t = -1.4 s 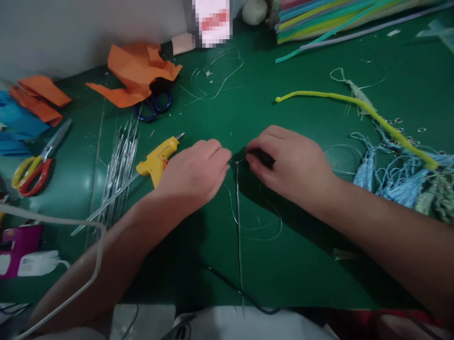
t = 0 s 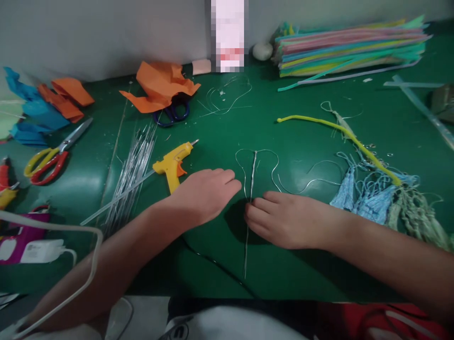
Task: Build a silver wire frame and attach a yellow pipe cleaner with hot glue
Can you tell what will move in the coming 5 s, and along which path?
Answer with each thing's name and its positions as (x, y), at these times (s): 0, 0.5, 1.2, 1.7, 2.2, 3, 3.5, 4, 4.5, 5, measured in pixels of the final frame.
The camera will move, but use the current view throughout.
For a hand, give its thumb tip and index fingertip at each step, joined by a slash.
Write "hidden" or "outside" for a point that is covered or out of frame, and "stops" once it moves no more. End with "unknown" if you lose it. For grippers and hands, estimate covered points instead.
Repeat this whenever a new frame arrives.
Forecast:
silver wire frame: (250, 200) (246, 172) (246, 170) (246, 170) (246, 170) (247, 170) (247, 170) (246, 170) stops
left hand: (225, 192)/(229, 193) (225, 184)/(225, 186) (234, 177)/(235, 179) (224, 171)/(224, 178) (229, 172)/(221, 175) (217, 170)/(219, 179) (224, 172)/(224, 180) stops
right hand: (256, 219)/(259, 223) (252, 186)/(249, 187) (260, 205)/(246, 198) (261, 207)/(248, 202) (260, 208)/(248, 202) (260, 208)/(249, 202) (260, 208)/(247, 201) (262, 192)/(254, 186) (262, 180)/(263, 182) (257, 177)/(258, 179)

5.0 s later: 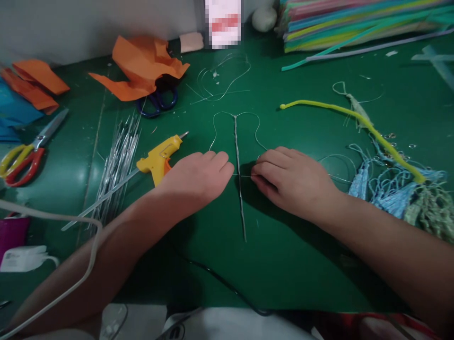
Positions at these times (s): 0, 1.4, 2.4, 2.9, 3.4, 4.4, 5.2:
left hand: (214, 171)/(216, 180) (221, 172)/(219, 183) (202, 173)/(206, 184) (204, 175)/(207, 185) stops
right hand: (255, 175)/(256, 177) (254, 182)/(239, 180) (254, 184)/(238, 183) (251, 181)/(247, 180) (250, 177)/(248, 180) (248, 184)/(235, 183) (246, 184)/(237, 180)

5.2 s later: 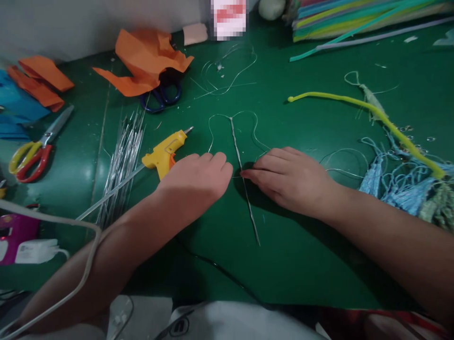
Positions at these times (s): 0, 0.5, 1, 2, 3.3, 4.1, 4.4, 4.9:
left hand: (208, 172)/(212, 183) (207, 172)/(211, 183) (204, 175)/(206, 182) (206, 177)/(208, 184) (217, 178)/(216, 185) (222, 177)/(221, 183) stops

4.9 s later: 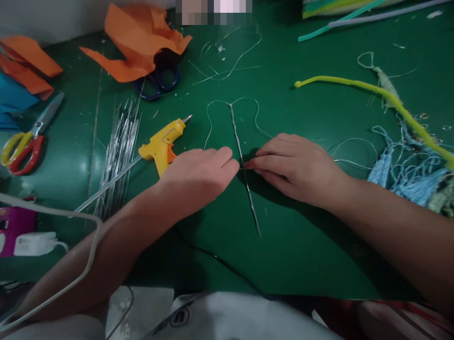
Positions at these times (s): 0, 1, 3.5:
yellow hot glue gun: (161, 144) (161, 144) (135, 41)
right hand: (256, 167)/(245, 167) (256, 168)/(246, 168) (127, 68)/(145, 37)

